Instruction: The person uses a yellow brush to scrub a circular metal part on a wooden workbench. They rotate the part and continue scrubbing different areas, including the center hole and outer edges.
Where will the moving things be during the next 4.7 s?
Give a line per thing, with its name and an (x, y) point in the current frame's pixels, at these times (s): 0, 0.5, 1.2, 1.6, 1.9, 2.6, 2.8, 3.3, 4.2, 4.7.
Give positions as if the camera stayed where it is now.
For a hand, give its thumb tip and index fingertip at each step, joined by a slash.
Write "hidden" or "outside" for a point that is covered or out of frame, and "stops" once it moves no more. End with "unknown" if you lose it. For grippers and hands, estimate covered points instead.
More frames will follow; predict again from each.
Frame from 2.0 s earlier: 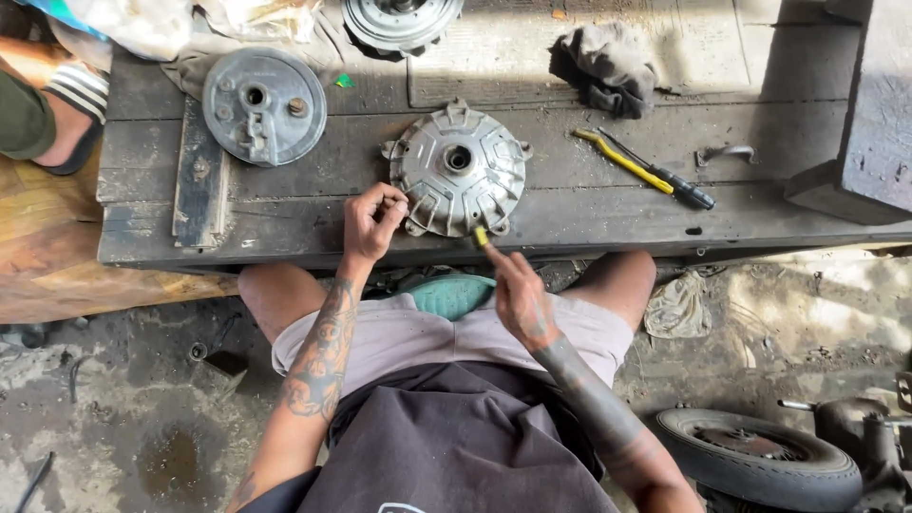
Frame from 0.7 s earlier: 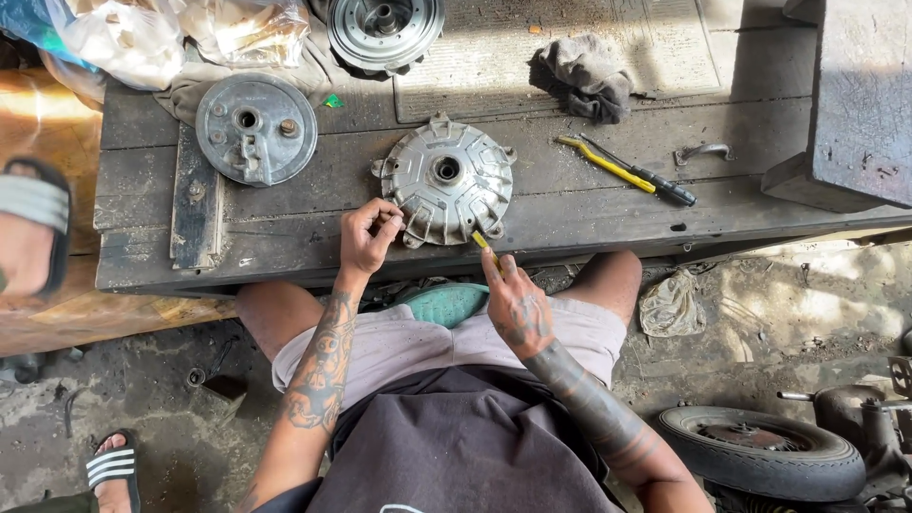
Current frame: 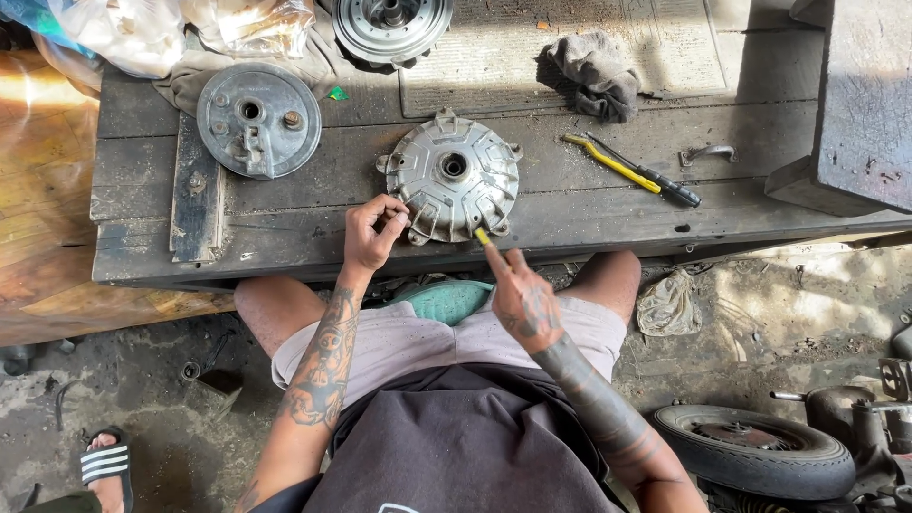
yellow brush: (487, 245) (487, 242) (487, 243) (485, 247) (486, 245) (474, 241) (475, 242) (468, 251) (455, 248) (481, 240)
left hand: (405, 213)/(409, 214) (403, 213)/(408, 215) (403, 213)/(406, 215) (406, 213)/(409, 216) (405, 213)/(408, 215) (405, 215)/(408, 216) (405, 213)/(408, 216) (405, 215)/(409, 217) (409, 219)/(417, 220) (427, 260)/(438, 226)
right hand: (509, 284)/(492, 249) (507, 279)/(490, 247) (504, 281)/(486, 250) (499, 282)/(485, 249) (507, 266)/(495, 245) (486, 282)/(475, 247) (489, 284)/(475, 248) (485, 287)/(468, 259) (474, 286)/(456, 255) (496, 277)/(481, 252)

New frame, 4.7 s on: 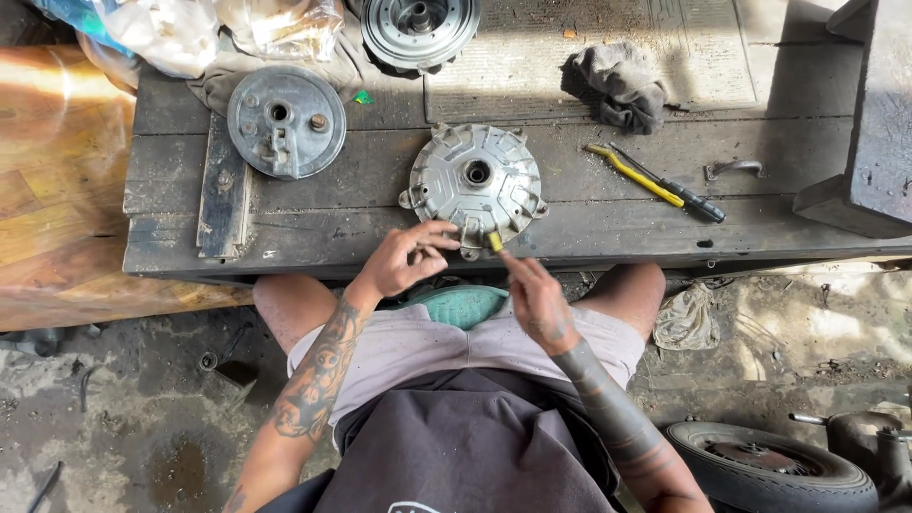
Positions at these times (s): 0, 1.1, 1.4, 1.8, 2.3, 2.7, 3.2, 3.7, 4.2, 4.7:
yellow brush: (499, 247) (544, 245) (545, 246) (559, 243) (557, 234) (563, 229) (562, 245) (574, 187) (529, 124) (522, 115)
left hand: (445, 265)/(457, 231) (428, 221)/(418, 196) (429, 224)/(419, 199) (435, 229)/(422, 205) (435, 230)/(421, 206) (436, 233)/(422, 210) (435, 232)/(423, 210) (433, 227)/(422, 205) (432, 227)/(422, 204) (429, 223)/(420, 197)
right hand: (512, 284)/(498, 258) (533, 253)/(502, 246) (529, 260)/(501, 250) (543, 251)/(517, 247) (539, 242)/(522, 243) (541, 239)/(523, 237) (540, 250)/(522, 242) (549, 188)/(533, 185) (513, 143)/(498, 154) (502, 142)/(493, 152)

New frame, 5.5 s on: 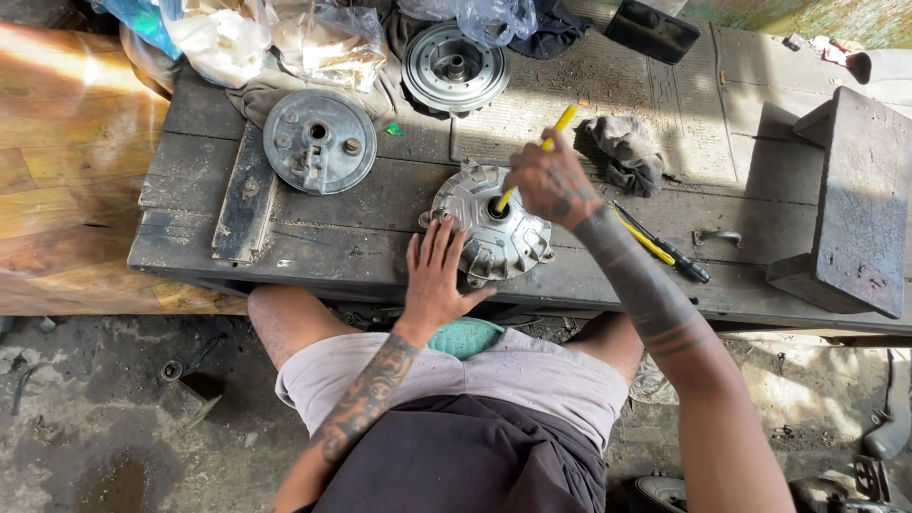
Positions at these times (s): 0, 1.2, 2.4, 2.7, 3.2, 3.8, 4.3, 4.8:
ribbed silver metal hub: (492, 221) (486, 224) (477, 223) (476, 222) (476, 219) (472, 221) (375, 208) (415, 209)
yellow brush: (536, 158) (524, 147) (540, 139) (521, 147) (515, 147) (606, 162) (477, 185) (484, 226)
left hand: (498, 290)/(468, 229) (439, 264)/(451, 215) (407, 226)/(404, 202) (417, 223)/(404, 201) (452, 247)/(416, 199) (455, 264)/(424, 198) (363, 260)/(318, 201) (396, 254)/(364, 193)
right hand: (526, 182)/(514, 192) (524, 175)/(513, 187) (531, 158)/(514, 160) (518, 172)/(501, 170) (519, 177)/(495, 165) (574, 160)/(578, 147) (487, 180)/(490, 169) (599, 221)/(605, 216)

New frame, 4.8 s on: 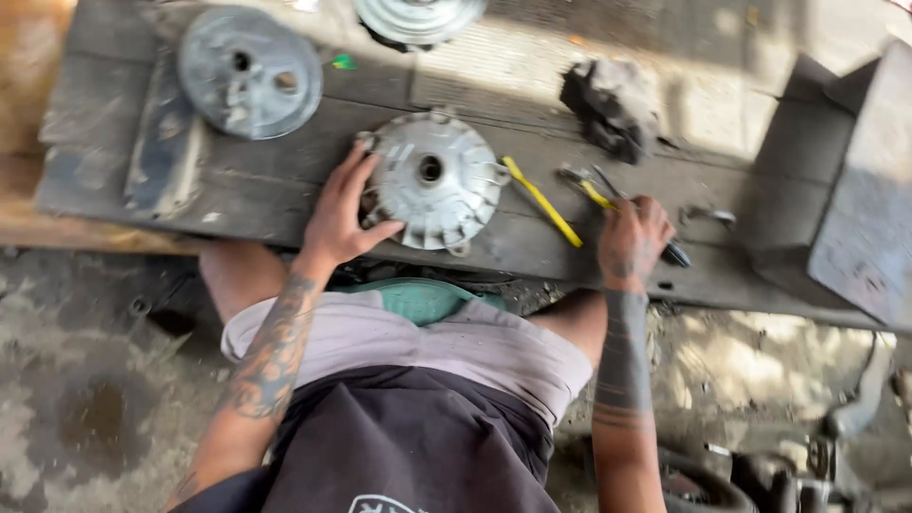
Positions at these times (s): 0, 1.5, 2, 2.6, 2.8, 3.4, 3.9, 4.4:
ribbed silver metal hub: (432, 180) (462, 195) stops
yellow brush: (598, 195) (507, 170) (511, 183) (528, 185) (532, 183) (531, 182) (528, 185) (528, 161)
left hand: (406, 226)/(377, 155) (445, 235)/(425, 170) stops
right hand: (608, 214)/(615, 210) (524, 177)/(534, 181) (514, 191)/(506, 188) (487, 187)/(525, 198) (490, 186)/(531, 196) (487, 182)/(525, 195) (484, 186)/(525, 200) (479, 164)/(524, 173)

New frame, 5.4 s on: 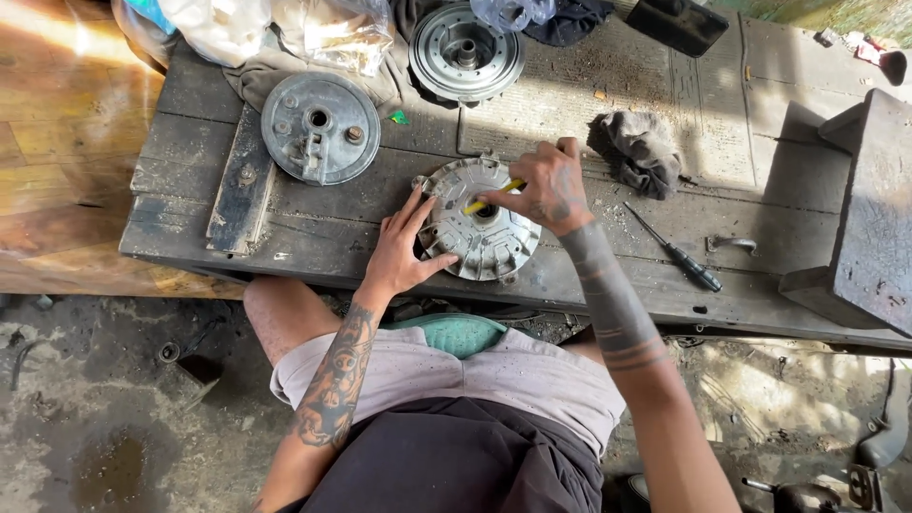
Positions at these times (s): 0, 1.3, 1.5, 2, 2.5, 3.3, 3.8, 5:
yellow brush: (519, 182) (529, 200) (537, 172) (523, 169) (510, 182) (536, 165) (548, 162) (572, 173)
right hand: (476, 198)/(524, 193) (490, 214)/(530, 205) (499, 181)/(541, 178) (491, 185)/(519, 168) (471, 197)/(515, 191) (504, 172)/(542, 172) (517, 162)/(551, 166) (533, 181)/(568, 182)

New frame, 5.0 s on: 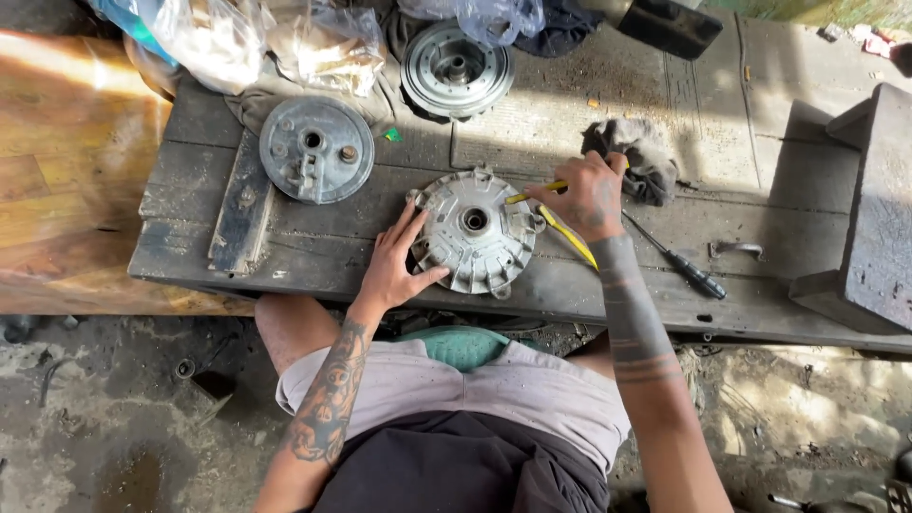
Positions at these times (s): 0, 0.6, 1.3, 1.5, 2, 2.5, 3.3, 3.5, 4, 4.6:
yellow brush: (564, 182) (512, 188) (572, 209) (571, 215) (554, 216) (558, 212) (496, 180) (485, 179) (463, 192) (480, 162)
left hand: (450, 274)/(428, 210) (450, 273)/(429, 212) (450, 272)/(430, 210) (450, 270)/(430, 211) (450, 270)/(429, 210) (449, 267)/(430, 207) (450, 271)/(429, 210) (451, 271)/(429, 210) (451, 266)/(403, 204) (446, 264)/(395, 201)
right hand: (526, 192)/(561, 191) (481, 203)/(508, 186) (532, 198)/(561, 221) (534, 207)/(563, 231) (519, 207)/(550, 229) (524, 201)/(553, 224) (461, 187)/(496, 194) (448, 196)/(482, 199) (433, 227)/(461, 210) (438, 193)/(477, 183)

